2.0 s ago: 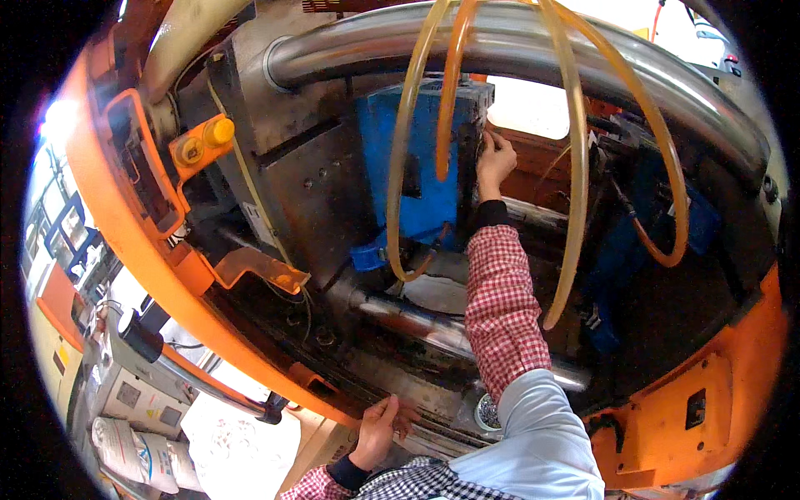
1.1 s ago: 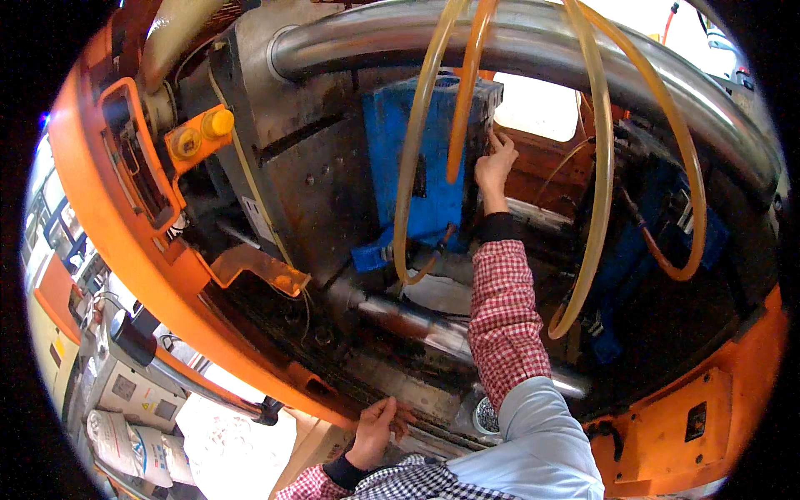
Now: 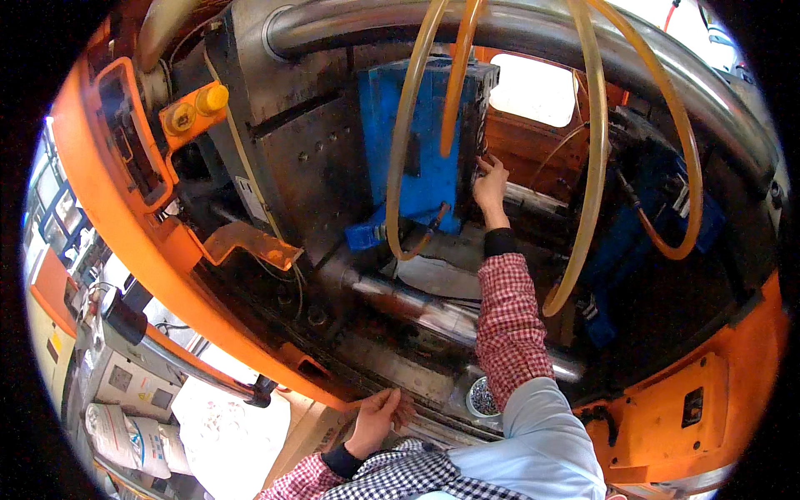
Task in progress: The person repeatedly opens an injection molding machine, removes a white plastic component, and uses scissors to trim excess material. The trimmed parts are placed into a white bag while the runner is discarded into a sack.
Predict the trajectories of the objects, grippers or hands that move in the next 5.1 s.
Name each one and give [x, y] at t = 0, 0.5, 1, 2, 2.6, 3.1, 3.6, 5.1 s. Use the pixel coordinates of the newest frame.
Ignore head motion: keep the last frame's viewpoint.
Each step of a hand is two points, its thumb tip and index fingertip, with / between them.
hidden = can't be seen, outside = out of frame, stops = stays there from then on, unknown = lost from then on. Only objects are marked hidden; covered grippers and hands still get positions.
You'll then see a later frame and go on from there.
orange sliding safety door: [150, 256] [150, 256] [185, 254] [356, 384] [224, 336] stops
white plastic runner with discs: hidden hidden hidden hidden [234, 445] [241, 453] [203, 497] outside
left hand: [397, 392]/[409, 403] [346, 432]/[331, 414] [247, 370]/[254, 374] outside [369, 488]/[370, 473] outside [224, 498]/[227, 495] outside/[228, 496]
right hand: [480, 179]/[480, 160] [490, 189]/[487, 171] [405, 390]/[412, 389] [439, 464]/[446, 460] [293, 458]/[290, 449] [243, 436]/[244, 433] [233, 487]/[227, 481] [223, 497]/[223, 495]

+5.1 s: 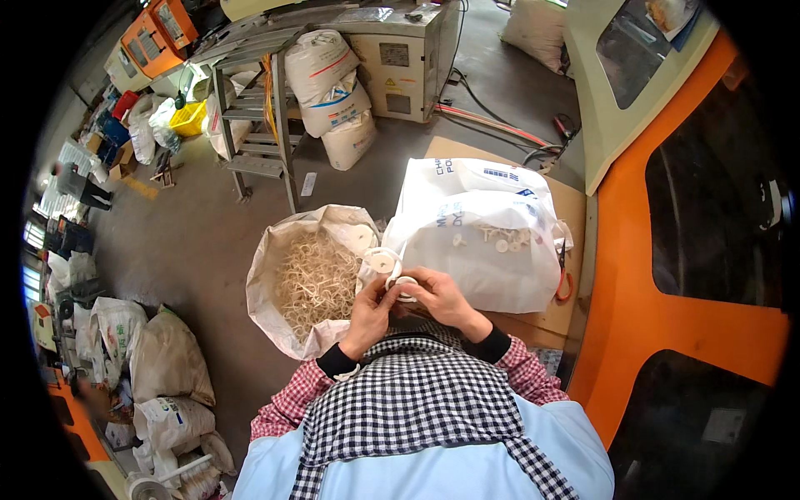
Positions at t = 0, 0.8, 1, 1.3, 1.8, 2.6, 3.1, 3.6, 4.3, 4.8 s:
white plastic runner with discs: [384, 265] [383, 277] [388, 278] [422, 284] [398, 261] [399, 287] [366, 289] [354, 295] [383, 282] [367, 301]
white plastic disc part: [406, 287] [403, 304] [411, 304] hidden hidden hidden hidden hidden hidden hidden
left hand: [397, 289]/[402, 284] [387, 285]/[393, 288] [393, 289]/[396, 290] [407, 295]/[414, 285] [405, 272]/[409, 275] [384, 304]/[393, 289] [358, 294]/[363, 292] [359, 291]/[376, 295] [391, 289]/[396, 289] [375, 295]/[388, 302]
right hand: [405, 286]/[400, 278] [413, 303]/[408, 300] [418, 300]/[420, 303] [446, 266]/[443, 274] [431, 291]/[429, 286] [416, 268]/[413, 262] [380, 277]/[377, 266] [397, 294]/[405, 294] [416, 278]/[407, 274] [389, 309]/[383, 298]

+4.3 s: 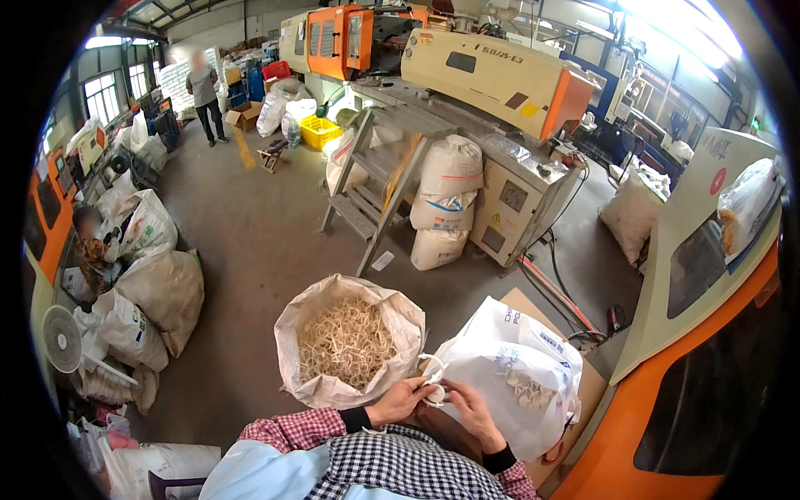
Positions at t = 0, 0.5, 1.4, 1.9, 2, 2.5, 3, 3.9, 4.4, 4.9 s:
white plastic runner with discs: [432, 379] [416, 385] [410, 388] [298, 323] hidden hidden hidden hidden hidden hidden
white plastic disc part: hidden hidden [413, 412] [434, 403] [434, 403] hidden hidden hidden hidden hidden
left hand: [435, 387]/[435, 390] [418, 385]/[422, 396] [393, 402]/[396, 395] [337, 341]/[326, 334] [379, 359]/[375, 354] [376, 389]/[375, 390] [424, 476]/[456, 479] outside outside outside
right hand: [454, 390]/[448, 383] [425, 401]/[426, 390] [418, 404]/[417, 417] [442, 397]/[441, 405] [442, 394]/[442, 403] [515, 374]/[511, 372] [431, 465]/[425, 460] unknown

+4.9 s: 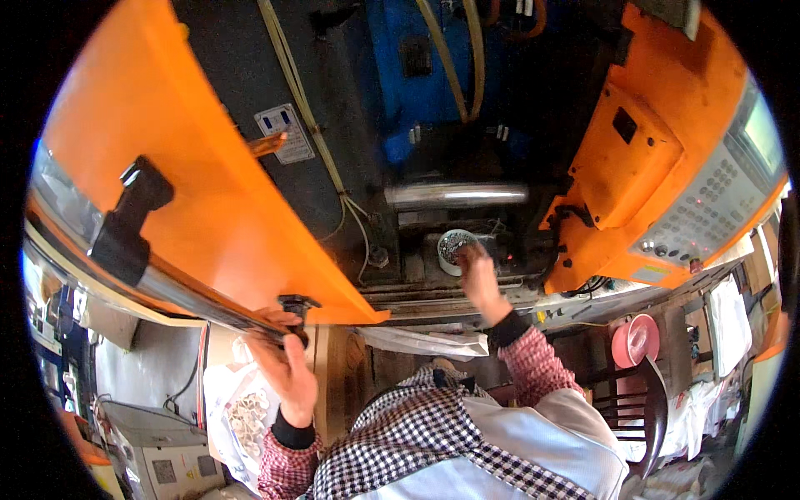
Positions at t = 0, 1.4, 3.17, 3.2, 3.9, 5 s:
orange sliding safety door: [169, 200] [127, 200] stops
left hand: [288, 331]/[268, 310] [433, 236]/[450, 243] [345, 372]/[350, 369] [343, 371]/[348, 370] [308, 444]/[320, 442] [361, 278]/[377, 276]
right hand: [465, 259]/[463, 255] [457, 245]/[453, 239] [422, 60]/[414, 65] [435, 67]/[426, 71] [301, 426]/[292, 421] [374, 85]/[377, 84]

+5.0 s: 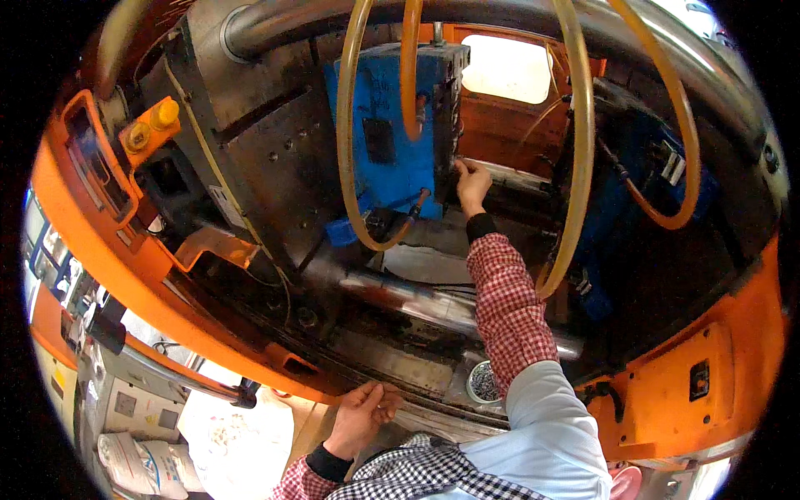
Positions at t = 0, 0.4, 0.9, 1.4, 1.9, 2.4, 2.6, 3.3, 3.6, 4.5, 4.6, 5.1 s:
left hand: [377, 386]/[394, 388] [374, 382]/[389, 384] [375, 376]/[390, 378] [386, 335]/[395, 361] [387, 345]/[411, 354] [368, 362]/[390, 368] [369, 361]/[390, 366] [376, 341]/[388, 360] [385, 340]/[400, 362] [358, 371]/[375, 382] [360, 369]/[378, 381] [362, 375]/[372, 381]
right hand: [461, 165]/[465, 164] [439, 164]/[444, 164] [451, 175]/[446, 167] [403, 349]/[402, 338] [450, 175]/[453, 174] [442, 143]/[447, 143] [439, 145]/[443, 143] [387, 347]/[386, 331] [401, 356]/[400, 347] [444, 122]/[447, 119] [446, 119]/[449, 119] [445, 127]/[443, 117]

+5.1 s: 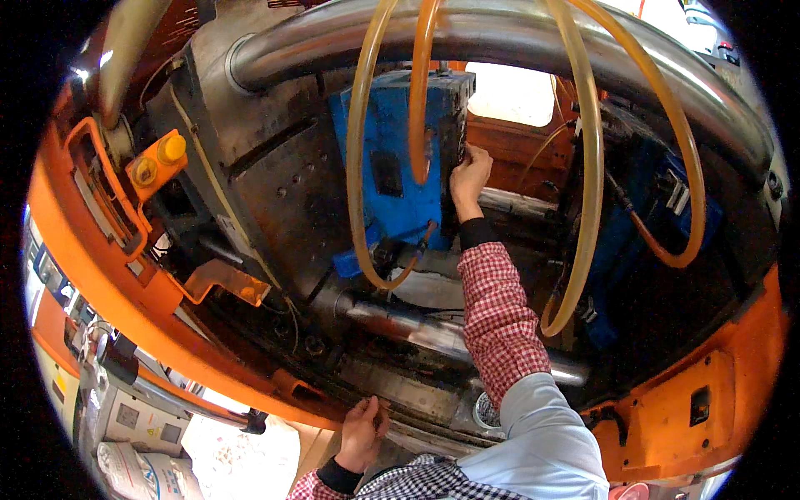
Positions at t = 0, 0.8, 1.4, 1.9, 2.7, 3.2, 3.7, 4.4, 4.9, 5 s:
orange sliding safety door: [138, 312] [138, 312] [138, 312] [138, 312] [138, 312] [158, 279] [401, 413] [383, 412] [238, 356] [238, 356]
left hand: [375, 402]/[385, 408] [381, 403]/[389, 411] [372, 385]/[403, 397] [368, 402]/[394, 415] [246, 448]/[198, 446] [265, 418]/[266, 411] outside outside outside outside
right hand: [468, 155]/[466, 145] [398, 346]/[402, 343] [462, 251]/[461, 245] [469, 124]/[472, 123] [479, 152]/[480, 129] [411, 469]/[419, 464] [427, 483]/[433, 478] [424, 477]/[428, 470] [263, 452]/[263, 443] [254, 449]/[257, 441]

